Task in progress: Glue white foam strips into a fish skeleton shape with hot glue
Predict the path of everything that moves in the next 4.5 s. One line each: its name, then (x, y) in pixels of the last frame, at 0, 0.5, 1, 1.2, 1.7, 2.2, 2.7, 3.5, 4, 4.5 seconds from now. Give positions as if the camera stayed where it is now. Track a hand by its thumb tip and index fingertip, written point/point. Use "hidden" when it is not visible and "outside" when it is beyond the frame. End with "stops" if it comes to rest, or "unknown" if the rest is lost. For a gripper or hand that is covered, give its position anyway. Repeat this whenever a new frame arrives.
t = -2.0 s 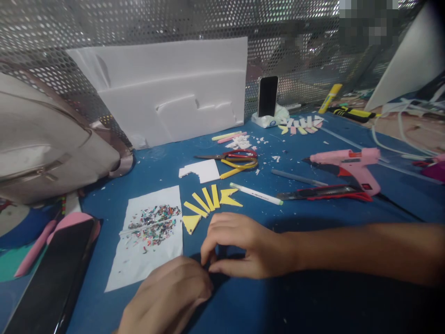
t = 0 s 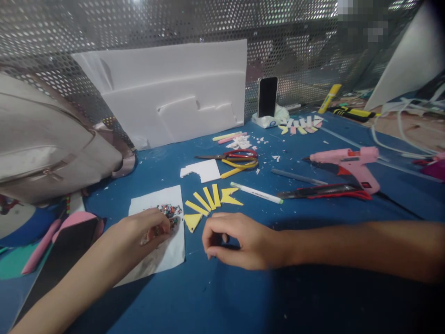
thin beading needle with thread: hidden (207, 245) (208, 242) (206, 246) (202, 247) (203, 243) (203, 242) (204, 251) (206, 266) hidden
left hand: (166, 234)/(167, 237) (189, 246)/(190, 250) (189, 248)/(188, 244) (191, 248)/(191, 246) (187, 242)/(191, 245) (190, 246)/(191, 249) (190, 246)/(191, 249) (194, 251)/(197, 254) (203, 268)/(199, 277) (208, 291)/(210, 293)
right hand: (212, 255)/(213, 255) (216, 250)/(215, 246) (220, 249)/(221, 248) (220, 250)/(221, 251) (219, 247)/(226, 253) (217, 241)/(227, 246) (217, 242)/(226, 247) (214, 255)/(222, 259) (212, 263)/(211, 267) (213, 253)/(210, 258)

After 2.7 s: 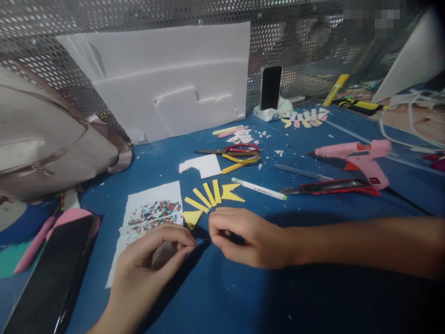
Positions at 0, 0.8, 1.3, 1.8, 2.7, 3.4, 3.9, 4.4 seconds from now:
thin beading needle with thread: (204, 241) (204, 251) (207, 267) hidden hidden hidden hidden hidden
left hand: (189, 246)/(191, 249) (194, 251)/(197, 254) (204, 269)/(200, 278) (209, 293)/(211, 295) (154, 229)/(159, 225) (143, 226)/(145, 220) unknown
right hand: (218, 241)/(228, 246) (215, 255)/(224, 259) (213, 264)/(212, 268) (214, 253)/(211, 259) (211, 265)/(212, 267) stops

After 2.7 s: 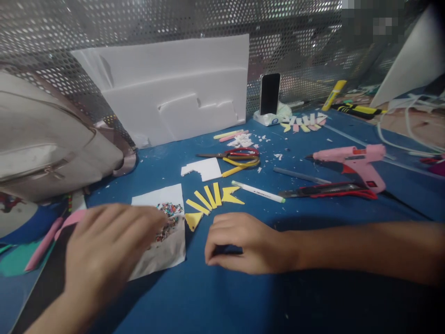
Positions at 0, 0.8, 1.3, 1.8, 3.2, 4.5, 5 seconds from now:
left hand: (157, 230)/(162, 226) (146, 227)/(148, 222) unknown
right hand: (211, 264)/(212, 267) (210, 265)/(212, 267) (211, 266)/(212, 268) (210, 266)/(212, 268) (210, 267)/(212, 269) (220, 233)/(221, 233) (224, 248)/(228, 247)

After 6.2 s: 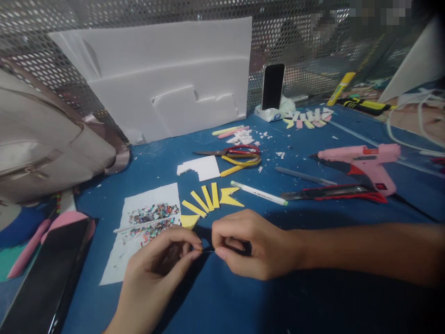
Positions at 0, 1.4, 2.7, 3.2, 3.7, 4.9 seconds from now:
thin beading needle with thread: (209, 251) (211, 265) hidden hidden hidden hidden
tiny seed bead: (202, 250) (210, 265) hidden hidden hidden hidden
left hand: (197, 248)/(199, 248) (206, 260)/(205, 268) (201, 295)/(209, 301) (202, 299)/(216, 305) (167, 263)/(175, 255) (135, 243)/(143, 244)
right hand: (223, 258)/(228, 259) (220, 266)/(222, 267) (215, 288)/(210, 281) (217, 287)/(217, 285) (214, 270)/(215, 272) (215, 266)/(217, 268)

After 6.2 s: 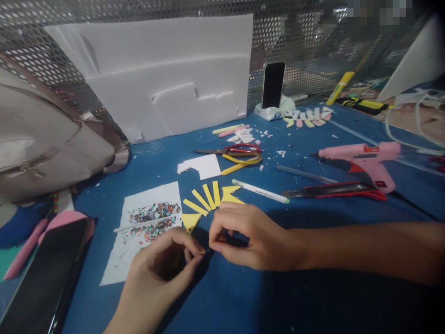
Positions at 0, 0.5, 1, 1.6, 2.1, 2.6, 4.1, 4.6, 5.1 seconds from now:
thin beading needle with thread: (209, 250) (208, 249) (208, 250) (209, 249) (209, 250) (209, 253) (209, 252) (207, 258) (208, 261)
tiny seed bead: (204, 253) (205, 253) (204, 252) (206, 253) (205, 253) (207, 256) (206, 252) (206, 257) (206, 263)
left hand: (200, 254)/(196, 258) (201, 252)/(198, 255) (201, 253)/(196, 256) (201, 256)/(197, 256) (201, 254)/(198, 256) (205, 259)/(202, 258) (202, 256)/(205, 260) (204, 256)/(205, 263) (203, 260)/(203, 269)
right hand: (215, 247)/(219, 249) (215, 247)/(218, 249) (215, 249)/(220, 251) (216, 250)/(221, 250) (217, 250)/(220, 252) (217, 251)/(220, 253) (218, 251)/(221, 254) (214, 257)/(211, 257) (215, 258)/(217, 259)

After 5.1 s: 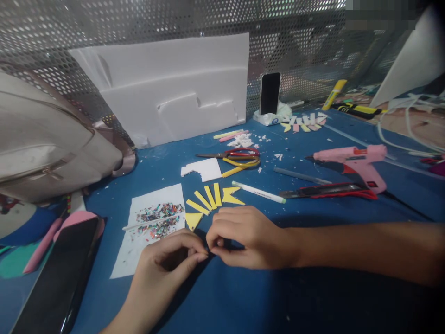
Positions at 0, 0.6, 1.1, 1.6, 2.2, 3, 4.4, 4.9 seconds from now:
left hand: (204, 253)/(205, 260) (227, 319)/(226, 327) (200, 258)/(200, 269) (207, 258)/(208, 264) (204, 256)/(205, 255) (205, 260)/(203, 256) stops
right hand: (216, 250)/(217, 251) (219, 239)/(219, 240) (218, 240)/(217, 241) (215, 260)/(208, 254) (216, 251)/(217, 251) (216, 256)/(217, 254) stops

